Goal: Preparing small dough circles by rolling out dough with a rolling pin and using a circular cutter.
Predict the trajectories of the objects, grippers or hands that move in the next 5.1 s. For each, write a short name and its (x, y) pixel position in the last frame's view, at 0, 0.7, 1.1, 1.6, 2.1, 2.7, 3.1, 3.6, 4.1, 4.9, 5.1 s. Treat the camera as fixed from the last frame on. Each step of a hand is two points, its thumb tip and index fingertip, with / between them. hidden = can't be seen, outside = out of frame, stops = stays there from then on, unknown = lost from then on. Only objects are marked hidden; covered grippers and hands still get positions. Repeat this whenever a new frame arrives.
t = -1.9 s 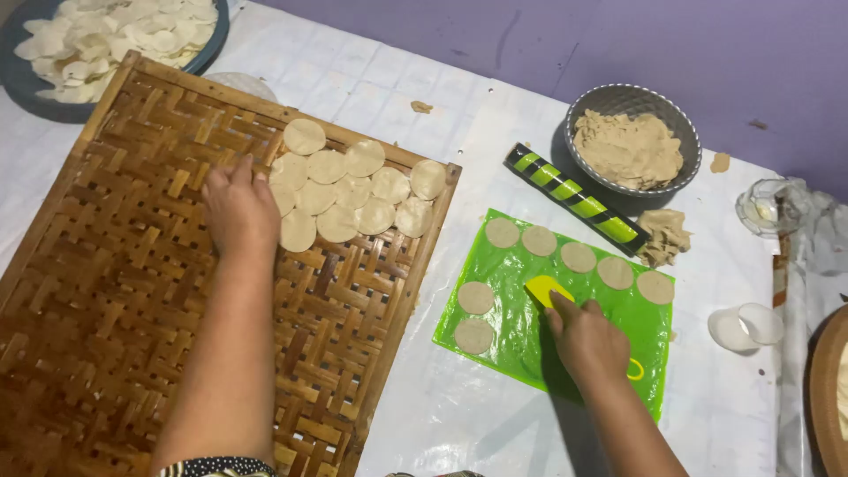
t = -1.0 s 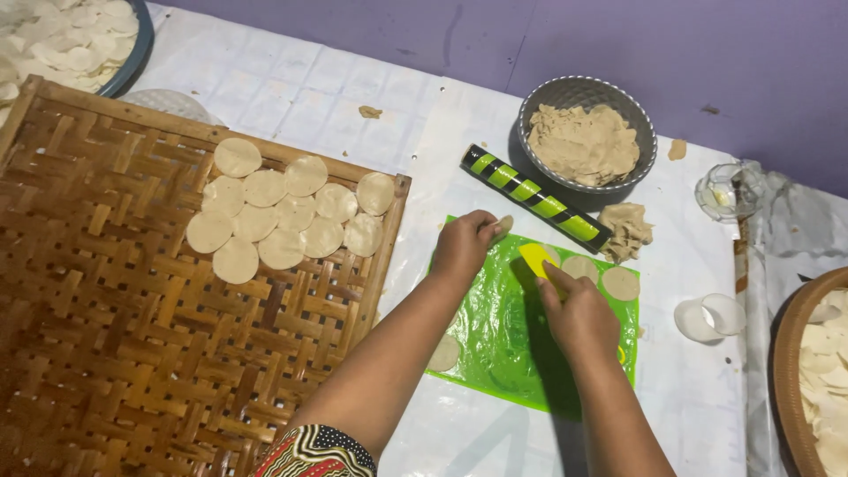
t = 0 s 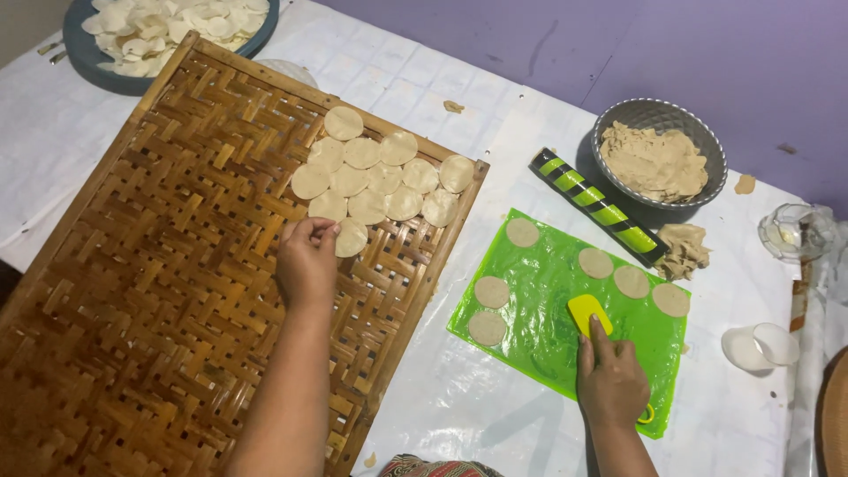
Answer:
yellow plastic spatula: (588, 315) (543, 258) (543, 250) (507, 282) (518, 303) (556, 315) (677, 354) (688, 339) (658, 328) (542, 328) (550, 329)
small dough circle: (522, 232) (522, 232) (522, 235) (470, 266) (345, 153) (368, 136) stops
small dough circle: (670, 299) (670, 299) (670, 299) (670, 299) (670, 299) (670, 299) (670, 299) (670, 299) (636, 303) (424, 251) (412, 241)
left hand: (332, 232)/(332, 233) (318, 230)/(308, 211) (409, 250)/(406, 232) (467, 268)/(471, 266) (348, 162)/(342, 145) (363, 139)/(352, 123) (393, 157)/(378, 134) (494, 276)/(491, 249) (550, 312)/(562, 325) (412, 247)/(412, 239) (401, 238)/(402, 229)
right hand: (587, 340)/(596, 320) (549, 272)/(545, 269) (542, 266)/(547, 255) (511, 307)/(508, 282) (521, 327)/(524, 305) (558, 345)/(564, 321) (671, 376)/(679, 364) (682, 355)/(691, 347) (644, 353)/(658, 331) (546, 361)/(547, 339) (554, 363)/(556, 339)

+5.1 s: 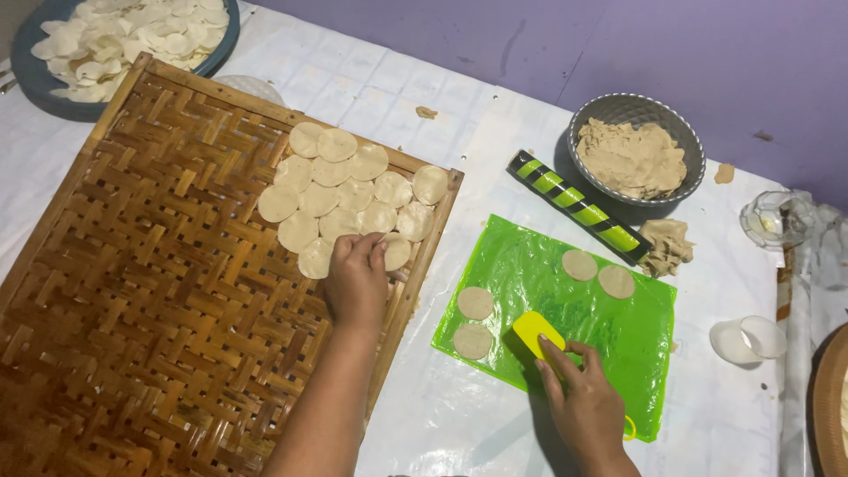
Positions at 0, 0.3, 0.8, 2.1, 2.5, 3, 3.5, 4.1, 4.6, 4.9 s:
yellow plastic spatula: (538, 334) (591, 330) (642, 325) (508, 328) (545, 320) (605, 301) (562, 297) (494, 331) (540, 329) (512, 359)
small dough circle: (616, 281) (616, 281) (616, 281) (380, 274) (366, 258) stops
small dough circle: (579, 265) (579, 265) (579, 265) (579, 265) (579, 265) (579, 265) (547, 277) (409, 288) (394, 283) (396, 282)
left hand: (381, 249)/(382, 240) (386, 248)/(378, 243) (403, 242)/(389, 238) (365, 279)/(369, 265) (355, 258)/(333, 235) (413, 271)/(390, 250) (464, 302)/(476, 296) (395, 295)/(393, 289) (385, 283)/(354, 258) (472, 358)/(468, 326)
right hand: (543, 369)/(544, 344) (590, 363)/(596, 342) (636, 341)/(642, 336) (517, 362)/(512, 334) (548, 352)/(550, 328) (604, 317)/(604, 309) (559, 325)/(559, 298) (505, 363)/(499, 336) (544, 361)/(545, 336) (520, 386)/(517, 365)

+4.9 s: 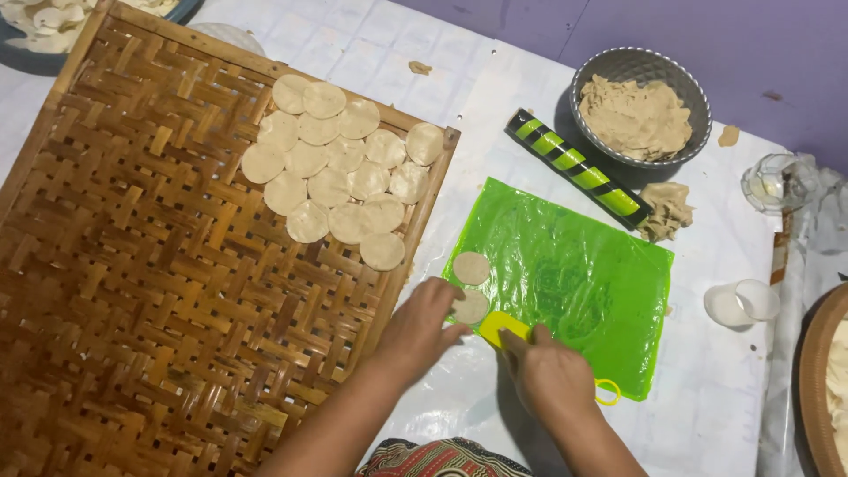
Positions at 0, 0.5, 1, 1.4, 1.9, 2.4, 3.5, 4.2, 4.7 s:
yellow plastic spatula: (504, 330) (502, 317) (518, 316) (508, 307) (498, 295) (510, 288) (641, 322) (713, 331) (713, 331)
small dough circle: (470, 306) (468, 300) (352, 269) stops
small dough circle: (470, 268) (470, 268) (470, 268) (470, 268) (470, 268) (462, 259) (331, 257) stops
left hand: (463, 330)/(459, 297) (460, 311)/(459, 308) (336, 268)/(338, 265) (328, 265)/(331, 267) (449, 305)/(448, 276) (451, 270)/(454, 262) (286, 254)/(286, 244) (467, 320)/(472, 302) (497, 302)/(503, 284)
right hand: (511, 356)/(508, 336) (513, 344)/(511, 322) (528, 340)/(529, 319) (516, 331)/(518, 306) (513, 313)/(504, 314) (520, 315)/(521, 295) (632, 348)/(650, 328) (659, 248)/(655, 195) (644, 244)/(663, 217)

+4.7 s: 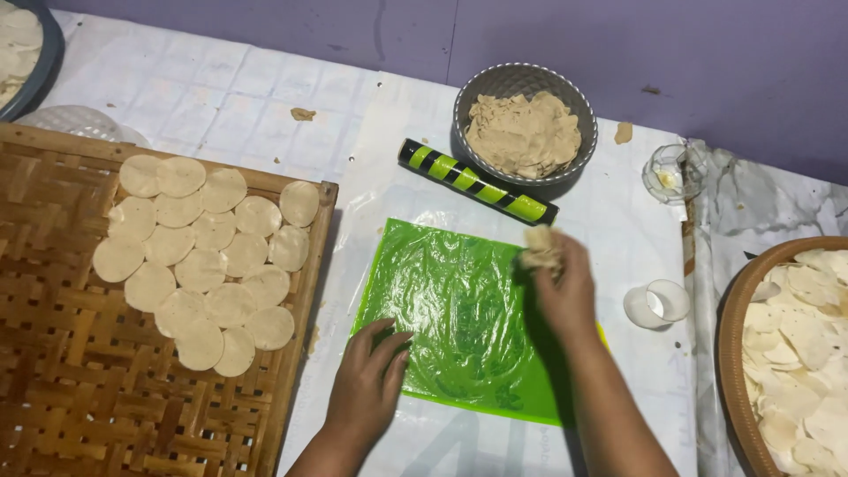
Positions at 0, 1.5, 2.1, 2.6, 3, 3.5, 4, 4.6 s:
green and black striped rolling pin: (477, 183) (482, 273) (476, 305) (478, 302) (481, 309) (471, 348) (478, 304) (468, 363)
lump of beige dough: (541, 250) (491, 335) stops
left hand: (404, 359)/(408, 337) (467, 210)/(444, 192) (454, 258)/(438, 232) (461, 246)/(443, 221) (450, 239)/(423, 211) (436, 318)/(430, 286) (448, 236)/(435, 204) (435, 341)/(428, 305)
right hand: (542, 266)/(556, 234) (518, 246)/(532, 240) (508, 296)/(531, 269) (514, 284)/(539, 259) (532, 248)/(548, 235) (513, 336)/(539, 305) (519, 250)/(536, 230) (506, 347)/(530, 315)

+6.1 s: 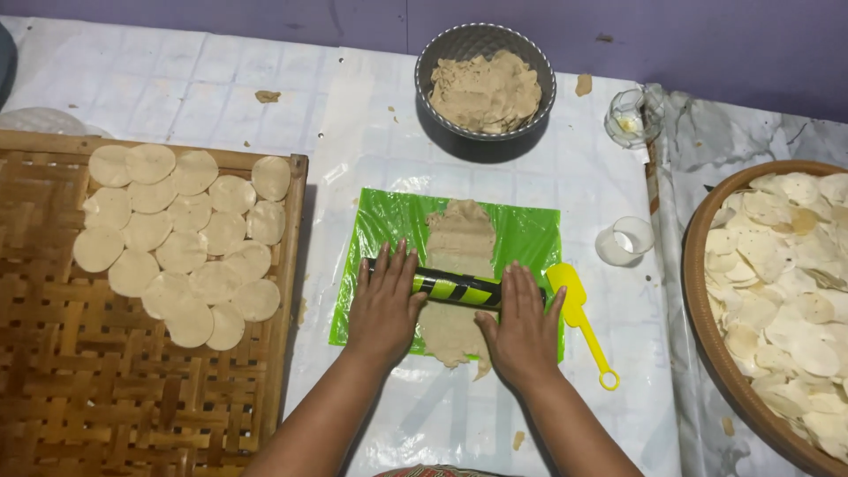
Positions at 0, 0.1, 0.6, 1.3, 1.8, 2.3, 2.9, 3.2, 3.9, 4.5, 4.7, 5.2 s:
yellow plastic spatula: (570, 297) (570, 297) (570, 297) (570, 297) (570, 297) (570, 297) (570, 297) (570, 297) (570, 297) (574, 297) (577, 294) (443, 361)
green and black striped rolling pin: (453, 288) (457, 275) (461, 223) (461, 190) (460, 306) (453, 285) (451, 275) (457, 311) (446, 375) (453, 429) stops
left hand: (426, 290)/(415, 253) (429, 264)/(414, 232) (438, 164)/(421, 144) (447, 170)/(418, 174) (434, 277)/(408, 283) (424, 236)/(408, 207) (424, 237)/(404, 207) (422, 286)/(404, 254) (420, 386)/(405, 338) (418, 437)/(416, 402) (419, 438)/(417, 402) (424, 433)/(424, 394)
right hand: (479, 308)/(505, 273) (474, 279)/(505, 248) (489, 171)/(504, 164) (476, 182)/(499, 173) (489, 330)/(498, 288) (479, 257)/(500, 231) (471, 251)/(493, 219) (498, 295)/(511, 271) (485, 379)/(504, 334) (576, 342)/(583, 319) (592, 347)/(589, 318) (484, 370)/(481, 365)

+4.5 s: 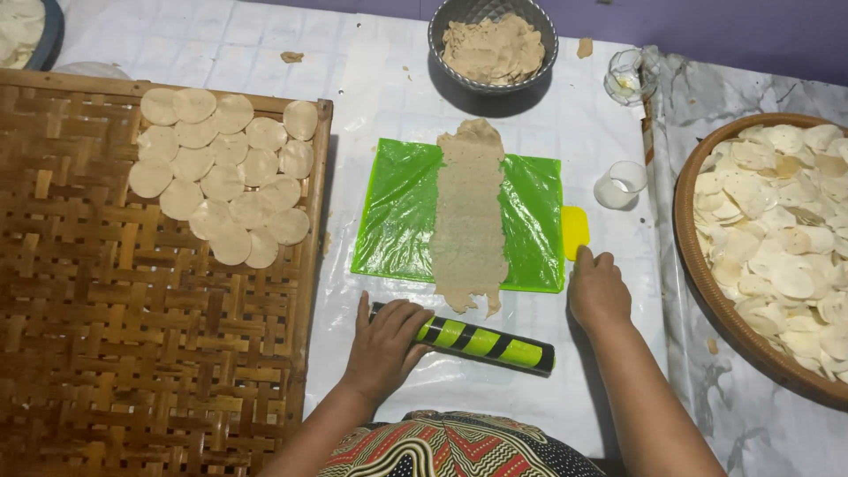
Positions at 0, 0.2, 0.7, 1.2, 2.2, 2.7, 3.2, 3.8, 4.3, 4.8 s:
yellow plastic spatula: (575, 233) (578, 230) (454, 284) (561, 281) (578, 277) (558, 262) (577, 250) (577, 250) (577, 250) (605, 240)
green and black striped rolling pin: (462, 338) (463, 338) (463, 336) (465, 336) (464, 335) (469, 298) (477, 174) (476, 155) (485, 146) (472, 171)
small ragged dough scrap: hidden hidden (468, 300) (468, 300) (499, 249) (506, 245) stops
left hand: (430, 346)/(429, 313) (431, 347)/(430, 313) (435, 345)/(436, 309) (432, 345)/(431, 311) (433, 343)/(430, 310) (436, 311)/(427, 278) (454, 169)/(443, 145) (448, 120)/(439, 100) (456, 88)/(434, 79) (448, 154)/(433, 122)
right hand: (576, 273)/(583, 254) (591, 278)/(589, 253) (491, 290)/(488, 287) (594, 301)/(596, 305) (501, 251)/(514, 253) (543, 281)/(552, 261) (492, 182)/(518, 164) (501, 138)/(528, 126) (544, 150)/(558, 137) (613, 277)/(611, 275)

